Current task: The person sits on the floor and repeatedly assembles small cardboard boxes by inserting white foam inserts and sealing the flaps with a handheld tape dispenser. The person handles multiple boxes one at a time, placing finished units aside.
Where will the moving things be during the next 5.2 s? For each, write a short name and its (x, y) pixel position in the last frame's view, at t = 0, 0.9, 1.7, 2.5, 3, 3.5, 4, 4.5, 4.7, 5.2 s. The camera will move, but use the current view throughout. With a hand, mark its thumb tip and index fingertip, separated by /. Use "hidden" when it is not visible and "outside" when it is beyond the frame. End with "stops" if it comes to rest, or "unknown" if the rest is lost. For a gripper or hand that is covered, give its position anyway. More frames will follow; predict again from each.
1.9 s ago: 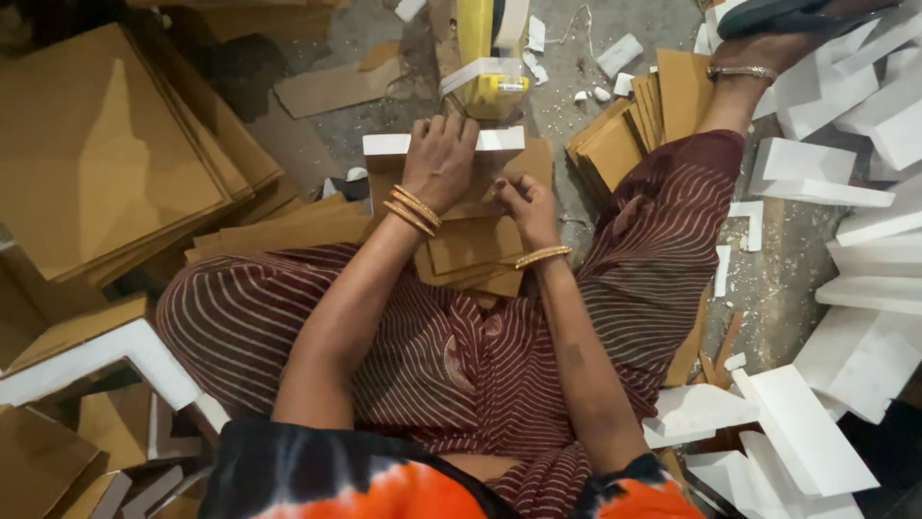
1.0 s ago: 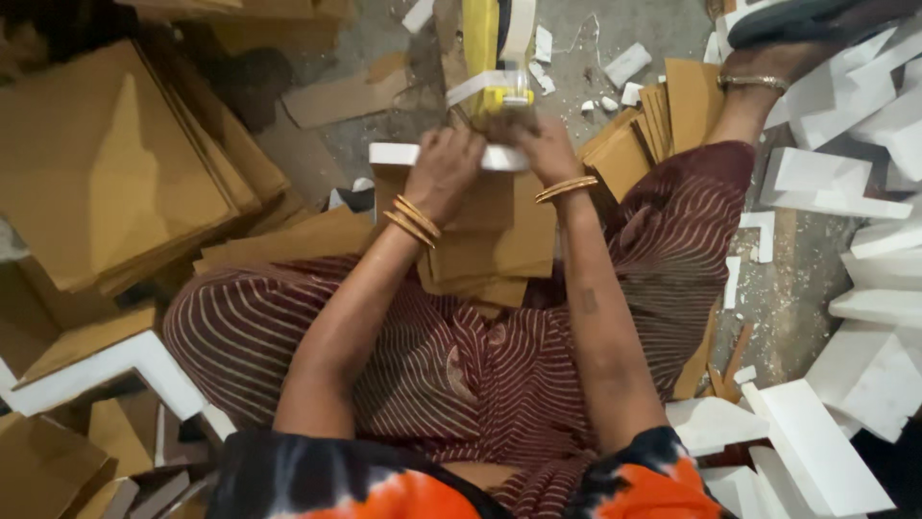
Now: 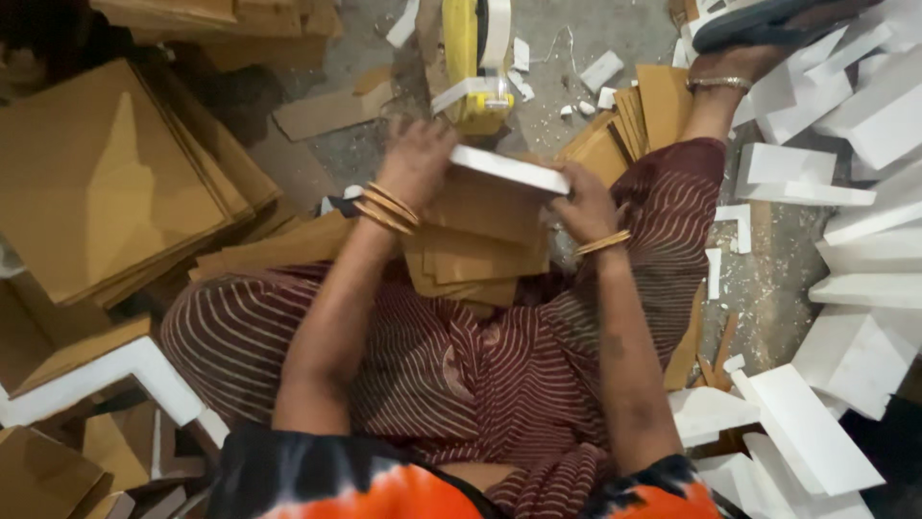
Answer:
white foam corner piece lined with cardboard: (490, 195) (516, 189) (511, 187) (513, 210) (523, 211) (469, 181) (443, 187) (444, 185) (444, 186) (443, 193)
left hand: (439, 178)/(450, 144) (451, 172)/(463, 154) (454, 182)/(460, 143) (458, 190)/(455, 170) (474, 195)/(462, 158) (463, 170)/(469, 140) (451, 170)/(460, 148) stops
right hand: (542, 200)/(546, 169) (480, 190)/(478, 185) (507, 155)/(507, 151) (505, 164)/(502, 165) (517, 197)/(519, 165) (502, 226)/(501, 215) (504, 87)/(497, 90) (494, 196)/(491, 191) (495, 189)/(490, 184) (510, 180)/(520, 170)

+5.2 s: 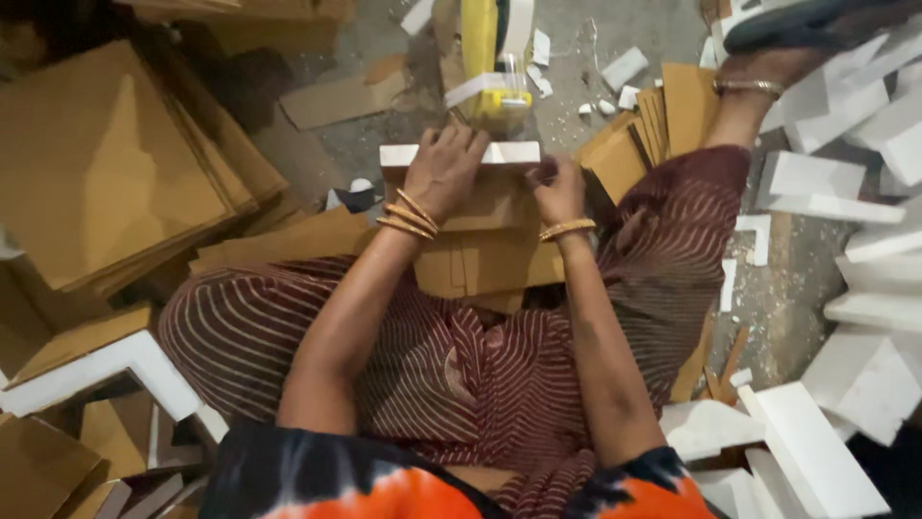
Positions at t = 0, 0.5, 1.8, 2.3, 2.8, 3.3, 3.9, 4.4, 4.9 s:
white foam corner piece lined with cardboard: (461, 179) (460, 174) (526, 182) (537, 181) (541, 179) (537, 193) (533, 200) (537, 201) (688, 145)
left hand: (476, 155)/(484, 133) (476, 158)/(489, 134) (470, 166)/(479, 139) (478, 163)/(485, 135) (502, 166)/(484, 135) (468, 175)/(479, 148) (468, 176)/(477, 157) (472, 174)/(481, 157) (485, 162)/(470, 142)
right hand: (532, 168)/(543, 158) (526, 136)/(518, 134) (531, 63)/(526, 64) (498, 181)/(495, 177) (496, 184)/(496, 181) (511, 129)/(506, 128) (522, 151)/(527, 148) (535, 200)/(541, 159) (665, 194)/(670, 180)

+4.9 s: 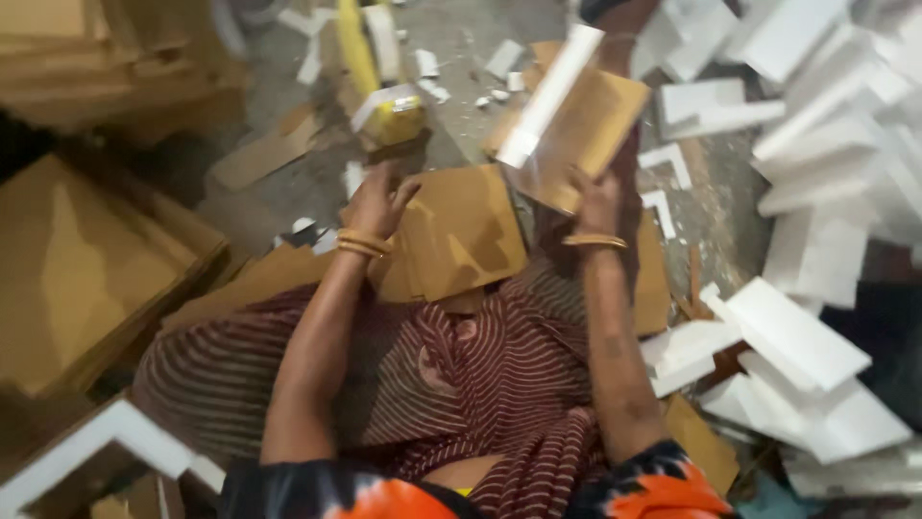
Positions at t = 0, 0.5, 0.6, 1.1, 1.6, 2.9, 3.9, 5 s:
white L-shaped foam piece: (712, 108) (712, 108) (712, 108) (712, 108) (735, 139) (445, 227) (421, 218) (424, 214)
left hand: (415, 185)/(398, 173) (422, 214)/(421, 187) (421, 220)/(417, 185) (431, 232)/(428, 202) (429, 230)/(436, 204) (418, 221)/(426, 204) (429, 205)/(447, 167) (413, 215)/(402, 182)
right hand: (569, 167)/(571, 156) (415, 272)/(374, 209) (477, 163)/(481, 117) (688, 139)/(723, 127) (761, 197)/(791, 177) (477, 204)/(496, 163) (461, 210)/(481, 158) (475, 203)/(484, 165)

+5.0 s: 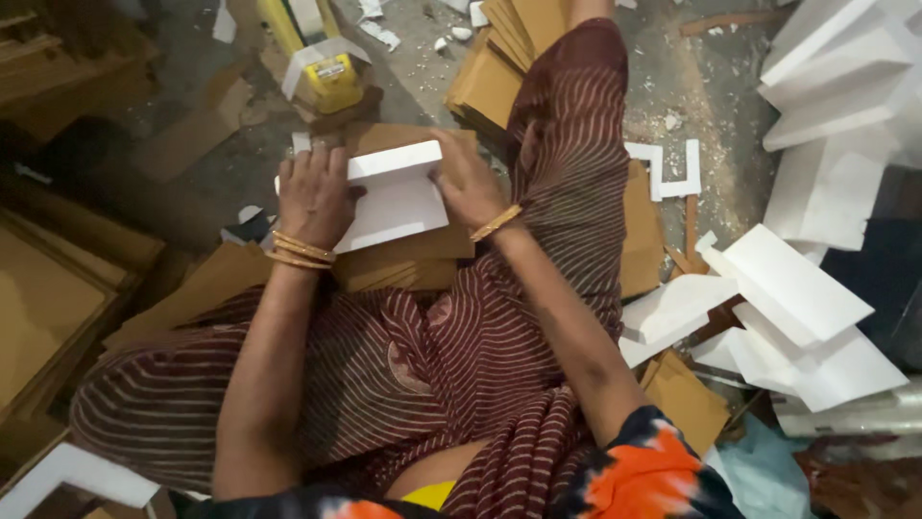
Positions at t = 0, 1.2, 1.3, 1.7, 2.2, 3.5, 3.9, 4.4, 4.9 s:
white L-shaped foam piece: (372, 195) (389, 184) (388, 185) (394, 185) (385, 185) (383, 174) (379, 161) (372, 163) (331, 161)
brown cardboard sheet: (640, 231) (643, 213) (641, 212) (679, 228) (392, 249) (395, 209) (384, 203) (376, 204) (353, 196)
left hand: (364, 192)/(344, 156) (371, 182)/(355, 148) (373, 179)/(356, 140) (372, 179)/(359, 147) (372, 183)/(354, 145) (355, 184)/(363, 155) (325, 192)/(305, 147) (309, 192)/(293, 155) (339, 163)/(324, 134)
right hand: (433, 170)/(437, 123) (654, 227)/(666, 221) (667, 223)/(670, 221) (691, 225)/(710, 223) (453, 232)/(441, 225) (434, 184)/(451, 109) (423, 172)/(444, 131) (409, 172)/(430, 127) (407, 161)/(392, 115)

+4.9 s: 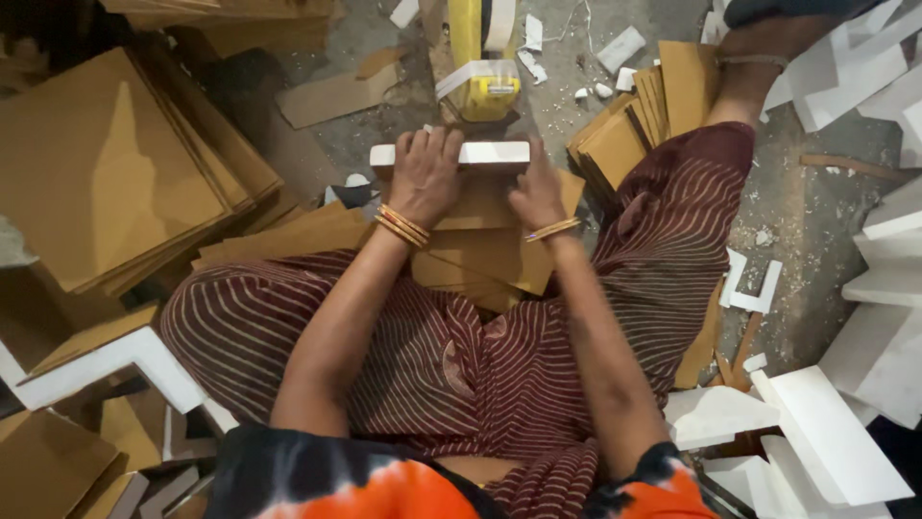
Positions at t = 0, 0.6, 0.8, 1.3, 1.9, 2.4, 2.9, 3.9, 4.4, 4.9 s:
white L-shaped foam piece: (452, 159) (451, 156) (452, 151) (450, 151) (455, 154) (466, 167) (501, 168) (537, 158) stops
brown cardboard sheet: (458, 196) (458, 194) (460, 192) (460, 193) (463, 196) (466, 205) (488, 207) (528, 201) stops
left hand: (460, 163)/(458, 133) (451, 153)/(454, 142) (463, 157)/(457, 141) (451, 157)/(457, 128) (441, 164)/(462, 129) (465, 172)/(480, 149) (439, 157)/(457, 137) (474, 168)/(473, 141) (492, 169)/(478, 142) (468, 175)/(474, 132)
right hand: (514, 182)/(519, 137) (518, 107)/(514, 114) (513, 171)/(509, 171) (508, 165)/(514, 174) (516, 122)/(506, 117) (525, 159)/(524, 153) (548, 194)/(550, 163) (492, 186)/(490, 182) (490, 190)/(484, 183) (499, 118)/(495, 106)

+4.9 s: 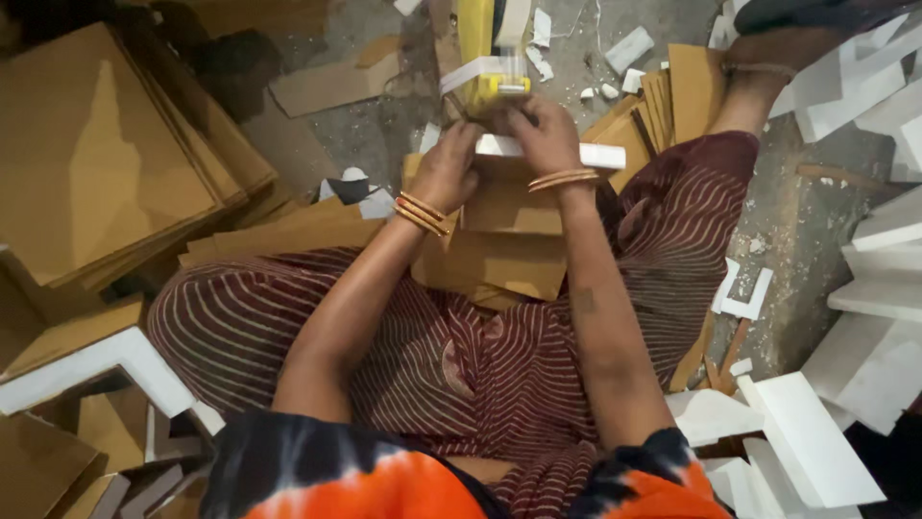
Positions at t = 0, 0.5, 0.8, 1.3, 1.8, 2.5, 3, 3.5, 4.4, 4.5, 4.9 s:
white L-shaped foam piece: (547, 156) (544, 178) (548, 179) (572, 120) (454, 148) (452, 142) (456, 141) (453, 142) (461, 159) (467, 166) (472, 169)
brown cardboard sheet: (526, 198) (523, 216) (526, 218) (563, 162) (460, 186) (457, 184) (461, 184) (458, 183) (461, 195) (464, 201) (469, 207)
left hand: (471, 169)/(481, 125) (477, 174)/(486, 148) (483, 177)/(485, 151) (523, 178)/(509, 112) (464, 146)/(481, 120) (462, 145)/(469, 124) (462, 144)/(469, 123) (460, 143)/(473, 115) (466, 165)/(482, 135) (473, 167)/(490, 141) (479, 174)/(493, 150)
right hand: (508, 113)/(504, 100) (522, 150)/(527, 149) (543, 145)/(550, 132) (599, 172)/(625, 147) (567, 161)/(562, 148) (512, 169)/(507, 168) (513, 155)/(529, 157) (516, 108)/(504, 105) (520, 139)/(515, 118) (528, 146)/(518, 128) (548, 147)/(547, 129)

